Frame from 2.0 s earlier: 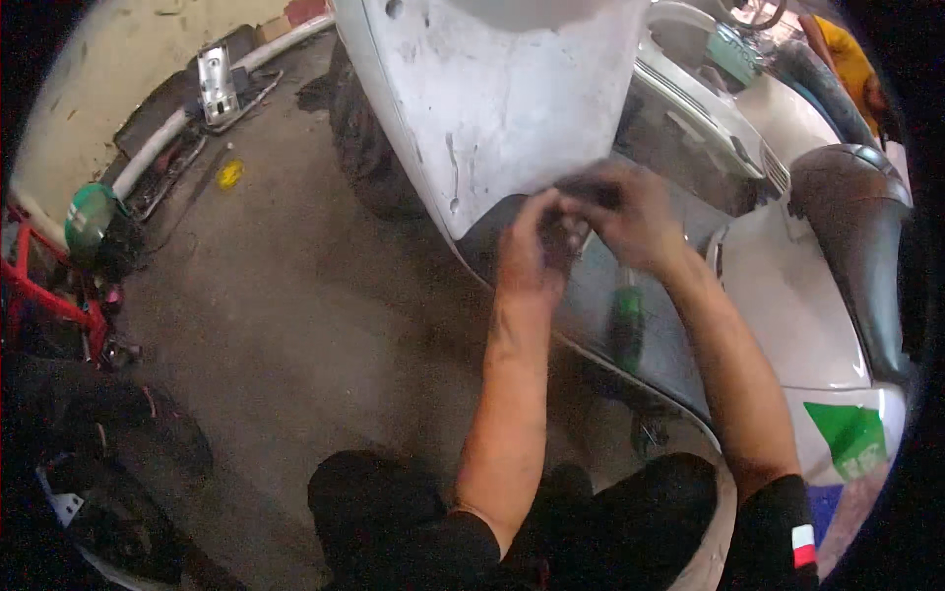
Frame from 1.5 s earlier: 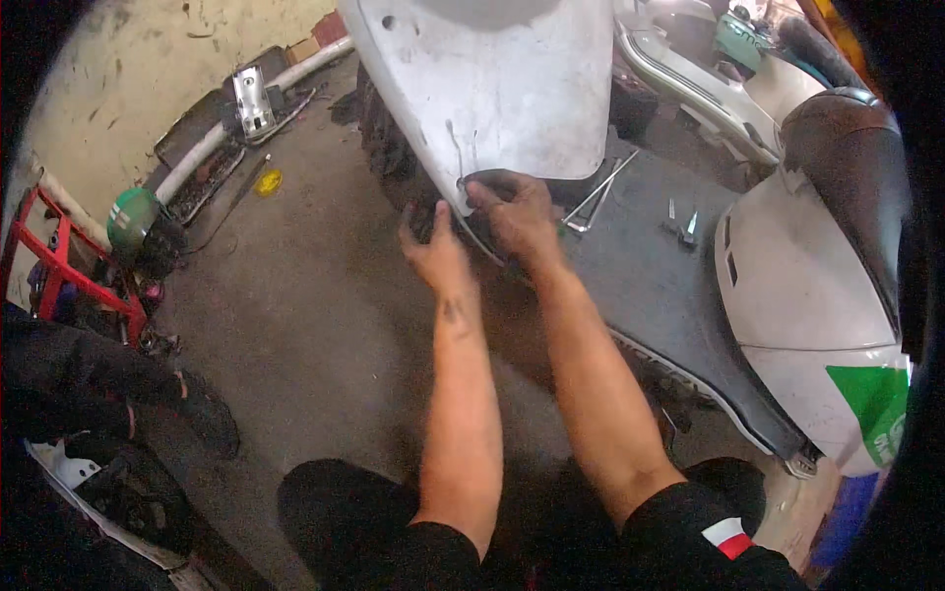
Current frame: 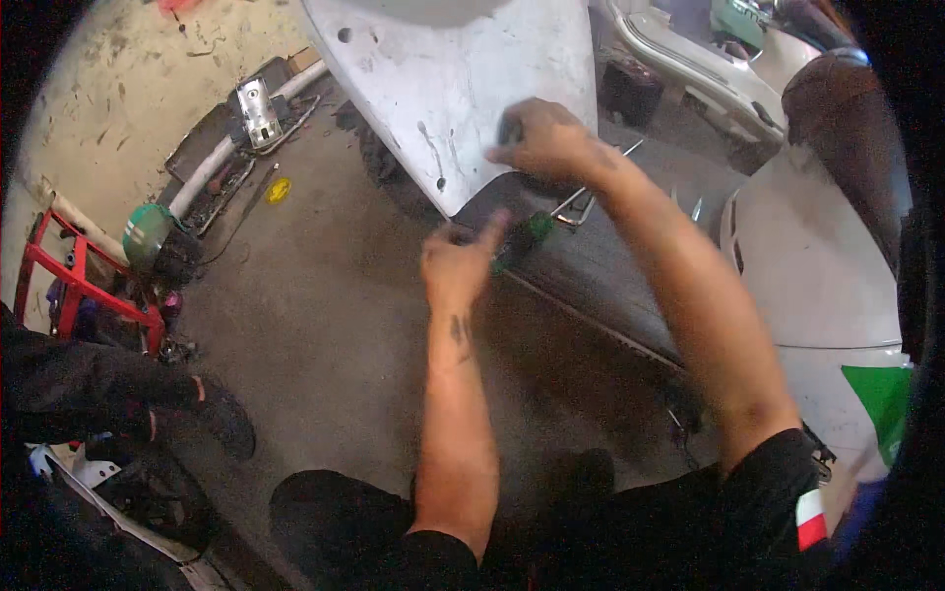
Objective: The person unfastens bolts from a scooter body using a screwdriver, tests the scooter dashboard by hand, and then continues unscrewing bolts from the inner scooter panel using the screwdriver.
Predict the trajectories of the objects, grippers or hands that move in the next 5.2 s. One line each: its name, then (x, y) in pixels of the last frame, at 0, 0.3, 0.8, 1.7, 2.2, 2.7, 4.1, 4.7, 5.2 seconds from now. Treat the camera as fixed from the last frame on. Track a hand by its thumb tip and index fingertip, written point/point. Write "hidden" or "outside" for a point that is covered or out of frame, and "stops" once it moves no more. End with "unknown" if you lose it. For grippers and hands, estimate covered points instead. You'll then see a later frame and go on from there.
long green-handled screwdriver: (573, 198) (616, 220) (617, 288) (595, 259) (592, 257) (591, 262) (585, 279) (579, 279) (577, 285)
left hand: (490, 229)/(463, 234) (602, 302)/(568, 269) (542, 204)/(551, 194) (498, 199)/(497, 181) (500, 199)/(500, 180) (483, 197)/(492, 179) (453, 196)/(447, 197) (439, 188)/(415, 191) (437, 186)/(411, 191)
right hand: (495, 158)/(516, 147) (600, 256)/(627, 255) (701, 408)/(722, 351) (718, 361)/(732, 326) (722, 358)/(737, 324) (712, 370)/(728, 331) (687, 396)/(694, 369) stops

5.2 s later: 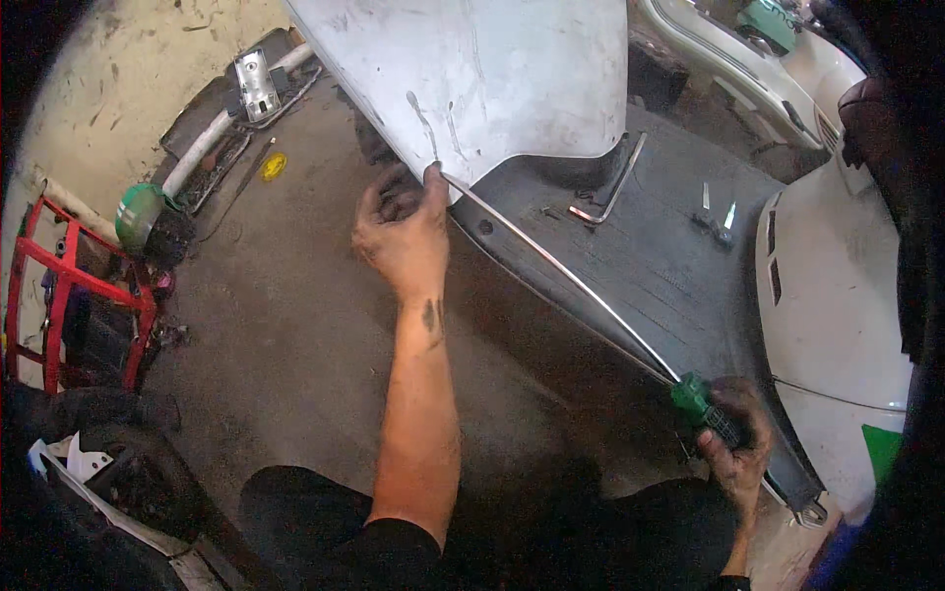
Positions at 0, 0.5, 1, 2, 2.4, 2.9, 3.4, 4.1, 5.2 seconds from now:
long green-handled screwdriver: (592, 294) (593, 287) (620, 274) (624, 252) (622, 256) (634, 244) (628, 248) (618, 275) (634, 257)
left hand: (433, 170)/(404, 174) (435, 169)/(409, 170) (437, 169)/(411, 174) (495, 177)/(517, 173) (494, 171)/(511, 168) (487, 162)/(502, 161) (491, 167)/(500, 169) (479, 168)/(492, 171) (718, 281)/(667, 284)
right hand: (698, 437)/(715, 397) (701, 439)/(718, 398) (738, 417)/(753, 371) (775, 382)/(790, 334) (771, 392)/(783, 345) (793, 375)/(805, 315) (816, 325)/(789, 328) (756, 379)/(748, 345) (790, 335)/(757, 326)

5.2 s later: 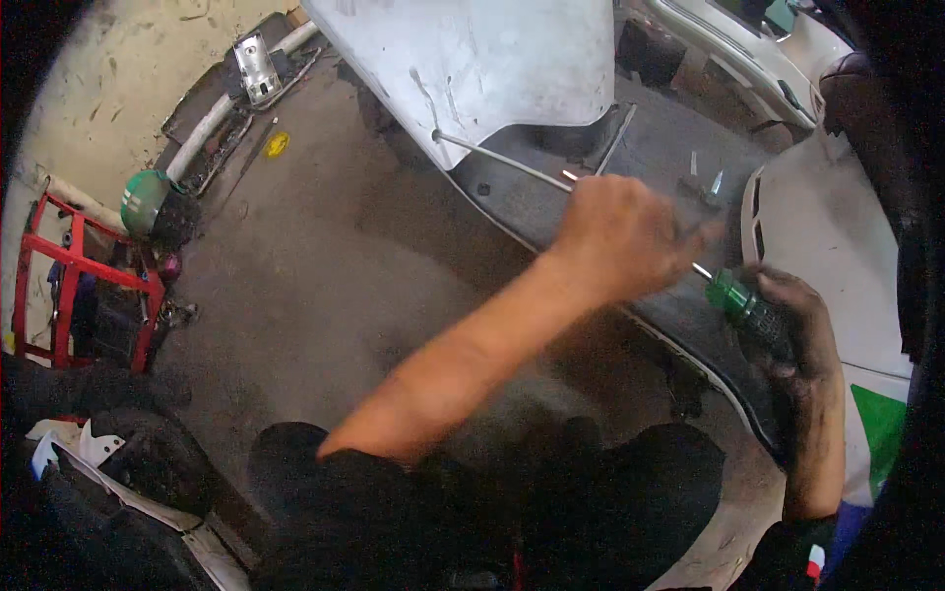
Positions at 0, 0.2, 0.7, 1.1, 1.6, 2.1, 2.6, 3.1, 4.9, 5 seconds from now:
long green-handled screwdriver: (620, 213) (637, 197) (630, 208) (620, 220) (619, 218) (607, 228) (603, 235) stops
left hand: (699, 236)/(653, 240) (718, 192)/(654, 208) (691, 243)/(631, 229) (702, 256)/(625, 238) (690, 256)/(620, 245) (663, 287)/(610, 248) (659, 274)/(604, 251) (654, 263)/(587, 238) (366, 25)/(326, 19) (389, 47)/(384, 47)
right hand: (769, 284)/(739, 279) (798, 299)/(798, 254) (791, 319)/(791, 294) (774, 309)/(772, 285) (787, 303)/(764, 324) (756, 341)/(746, 315) (732, 337)/(741, 310) (752, 325)/(724, 335) (741, 328)/(740, 311) (704, 363)/(726, 307)

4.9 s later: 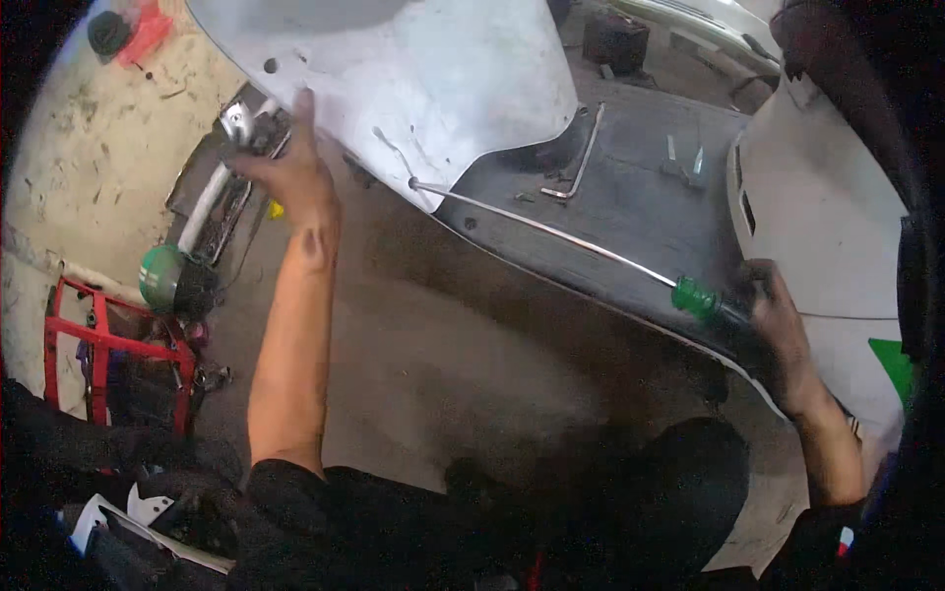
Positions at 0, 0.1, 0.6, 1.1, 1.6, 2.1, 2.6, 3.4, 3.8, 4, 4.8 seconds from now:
long green-handled screwdriver: (588, 245) (587, 250) (589, 241) (593, 240) (675, 229) (684, 252) (644, 248) (624, 209) (594, 185) (551, 136) (513, 92)
small dark screw: (524, 197) (524, 197) (524, 197) (524, 197) (524, 197) hidden hidden (425, 88) (389, 77) (281, 73) (256, 67)
left hand: (324, 95)/(289, 95) (353, 108)/(351, 105) (373, 107)/(368, 102) (369, 110)/(369, 104) (414, 134)/(339, 119) (522, 208)/(526, 183) (521, 123)/(522, 128) (412, 80)/(434, 82) (377, 76)/(402, 72) (312, 80)/(342, 56) (341, 56)/(364, 47)
right hand: (742, 307)/(742, 288) (710, 350)/(722, 290) (722, 330)/(720, 263) (720, 324)/(722, 267) (793, 343)/(774, 299) (772, 393)/(783, 352) (747, 400)/(766, 353) (756, 373)/(765, 330) (773, 368)/(766, 303) (762, 310)/(769, 242) (791, 292)/(858, 175)

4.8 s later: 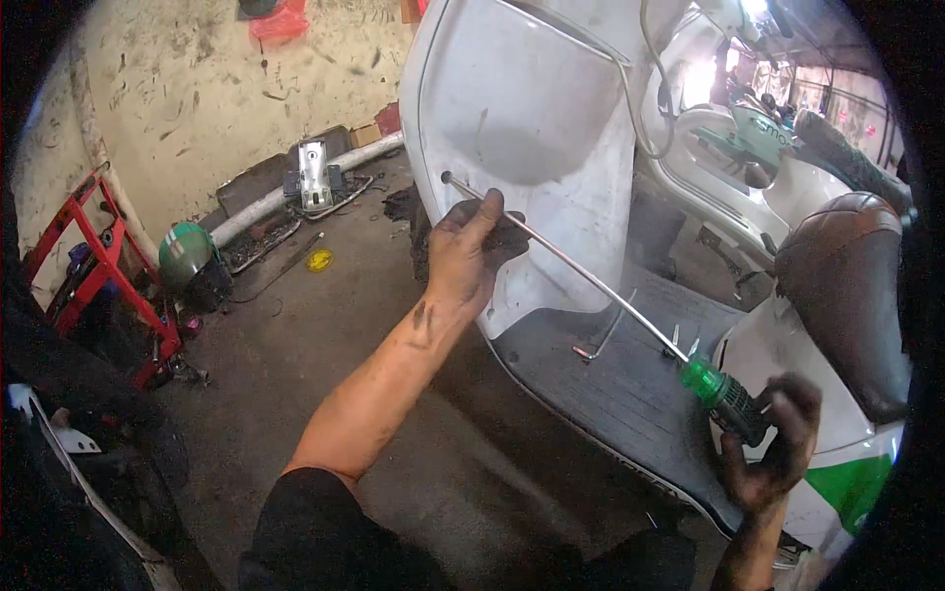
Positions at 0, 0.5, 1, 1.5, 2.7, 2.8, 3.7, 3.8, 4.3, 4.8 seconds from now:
long green-handled screwdriver: (611, 294) (619, 273) (623, 268) (626, 266) (623, 263) (625, 264) (624, 252) (626, 252) (626, 249) (634, 261)
left hand: (493, 198)/(501, 192) (495, 192)/(508, 189) (510, 192)/(515, 192) (617, 253)/(622, 244) (584, 227)/(599, 226) (581, 224)/(600, 224) (571, 208)/(594, 226) (569, 205)/(592, 224) (565, 203)/(590, 229) (555, 194)/(576, 222)
right hand: (732, 429)/(785, 366) (747, 406)/(770, 358) (771, 373)/(778, 337) (780, 376)/(793, 335) (764, 379)/(782, 332) (776, 351)/(766, 344) (785, 351)/(773, 334) (775, 362)/(781, 320) (775, 310)/(760, 346) (770, 312)/(748, 340)

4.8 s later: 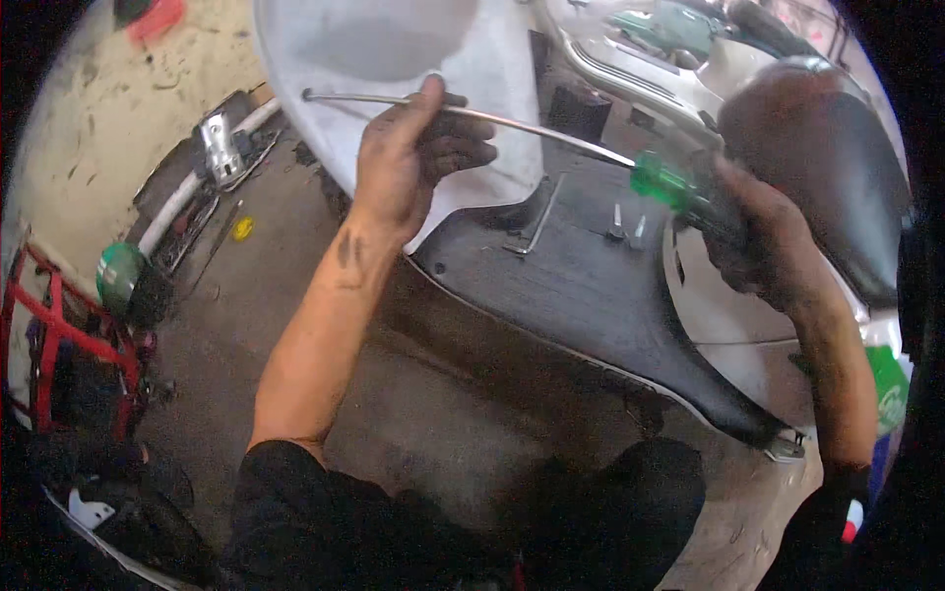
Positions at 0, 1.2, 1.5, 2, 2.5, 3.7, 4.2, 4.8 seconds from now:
long green-handled screwdriver: (534, 130) (651, 274) (650, 278) (604, 273) (597, 251) (588, 137) (768, 292) (651, 167)
small dark screw: (514, 233) hidden hidden (468, 144) (431, 104) (301, 36) (243, 177) (211, 77)
left hand: (422, 77)/(460, 104) (517, 259)/(497, 246) (505, 222)/(497, 206) (458, 135)/(465, 136) (408, 101)/(437, 106) unknown
right hand: (723, 171)/(701, 208) (721, 393)/(716, 377) (715, 396)/(717, 373) (697, 406)/(718, 381) (689, 390)/(713, 359) (858, 314)/(838, 275) unknown

